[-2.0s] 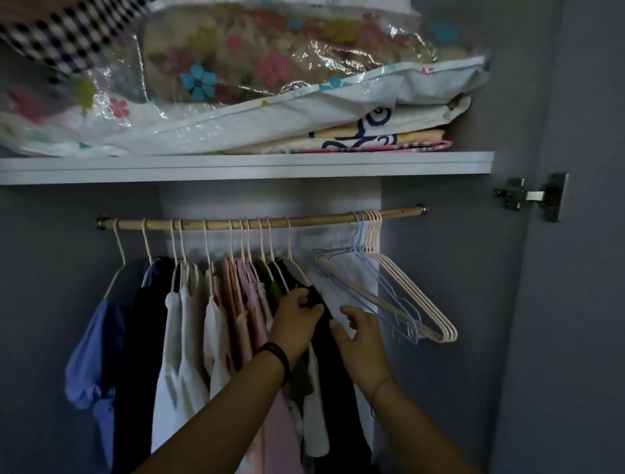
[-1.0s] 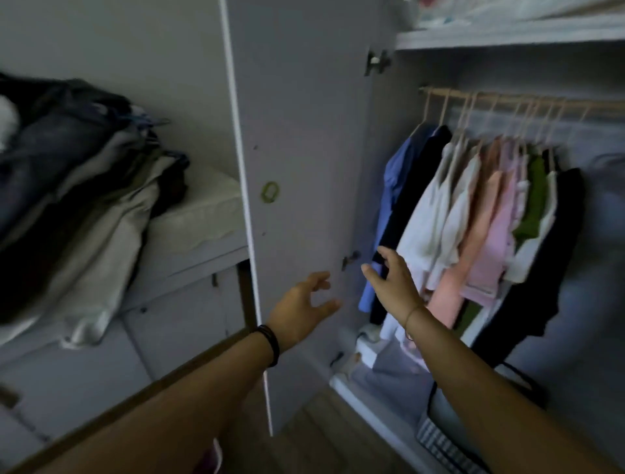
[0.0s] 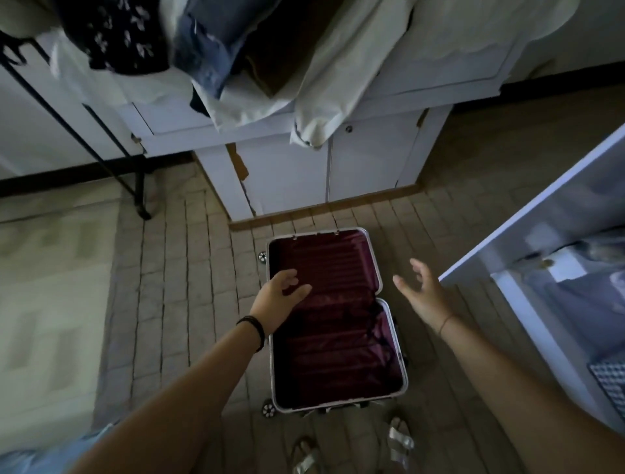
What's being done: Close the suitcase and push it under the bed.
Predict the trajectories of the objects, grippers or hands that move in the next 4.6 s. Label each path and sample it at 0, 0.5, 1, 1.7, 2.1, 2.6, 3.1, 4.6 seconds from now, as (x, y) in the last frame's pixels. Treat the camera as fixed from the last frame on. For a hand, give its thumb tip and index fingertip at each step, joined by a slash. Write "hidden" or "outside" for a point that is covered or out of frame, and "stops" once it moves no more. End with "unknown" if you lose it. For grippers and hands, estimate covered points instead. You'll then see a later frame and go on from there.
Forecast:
yellow smiley-face suitcase: (332, 321) (332, 321) (328, 319) (326, 306) (320, 303) (316, 307) (342, 337) (341, 387)
left hand: (309, 284)/(296, 270) (289, 304)/(282, 305) (276, 286)/(269, 291) (265, 274)/(265, 277) (252, 256)/(263, 252) (260, 243)/(253, 249) (263, 283)/(250, 282) (303, 412)/(272, 399)
right hand: (392, 275)/(407, 259) (366, 296)/(374, 291) (362, 275)/(381, 272) (371, 262)/(361, 272) (375, 248)/(368, 245) (376, 252)/(372, 242) (395, 273)/(388, 267) (386, 404)/(396, 370)

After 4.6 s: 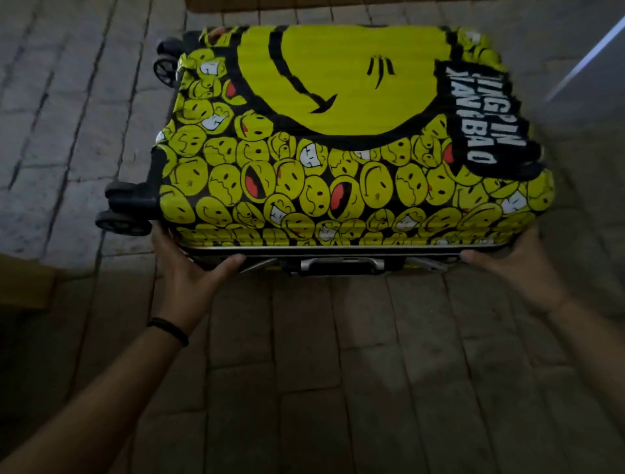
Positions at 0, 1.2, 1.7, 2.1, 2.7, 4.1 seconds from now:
yellow smiley-face suitcase: (352, 147) (345, 148) (340, 152) (340, 152) (350, 153) (356, 147)
left hand: (240, 252)/(161, 205) (259, 268)/(182, 221) (254, 261)/(186, 221) (247, 256)/(183, 221) (253, 255)/(182, 216) (215, 210)/(179, 188)
right hand: (465, 254)/(495, 192) (431, 269)/(512, 214) (439, 256)/(512, 213) (439, 254)/(508, 213) (445, 246)/(512, 217) (481, 194)/(532, 153)

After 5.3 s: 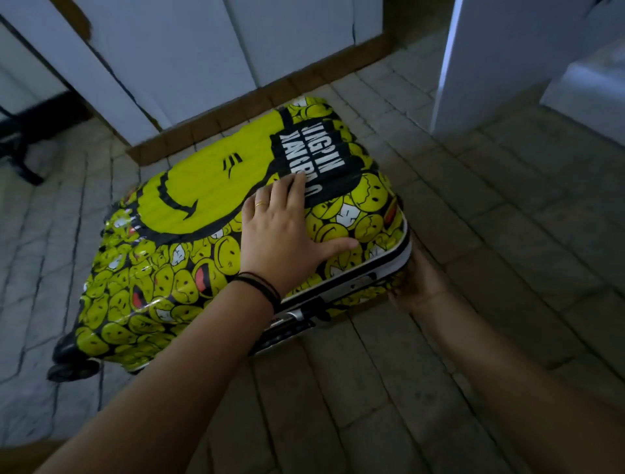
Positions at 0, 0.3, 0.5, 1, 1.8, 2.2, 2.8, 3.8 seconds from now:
yellow smiley-face suitcase: (239, 239) (211, 220) (172, 206) outside outside outside outside outside
left hand: (359, 238)/(299, 171) (307, 188)/(242, 127) (196, 141)/(134, 91) outside outside outside outside unknown

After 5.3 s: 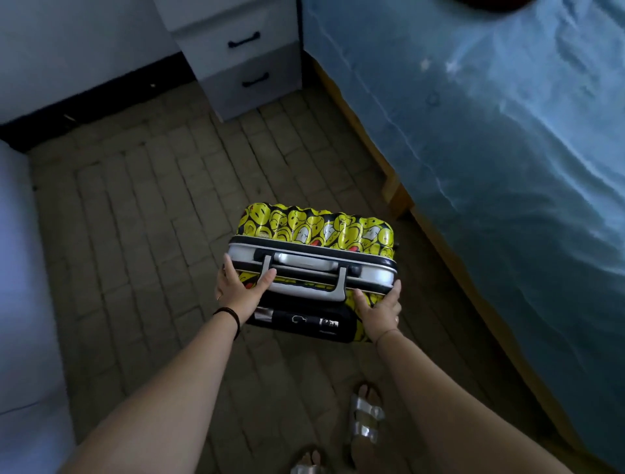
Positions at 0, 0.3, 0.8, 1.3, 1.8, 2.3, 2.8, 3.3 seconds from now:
yellow smiley-face suitcase: (312, 271) (255, 225) (173, 148) (112, 81) (70, 32) (67, 3) outside outside
left hand: (272, 268)/(225, 253) (218, 230)/(172, 232) (138, 156)/(99, 161) (77, 86)/(45, 98) (35, 31)/(7, 44) (37, 2)/(11, 15) outside/(20, 2) outside/(16, 3)
right hand: (356, 288)/(397, 280) (298, 225)/(336, 211) (214, 144)/(248, 132) (148, 73)/(180, 65) (106, 25)/(141, 22) outside outside outside

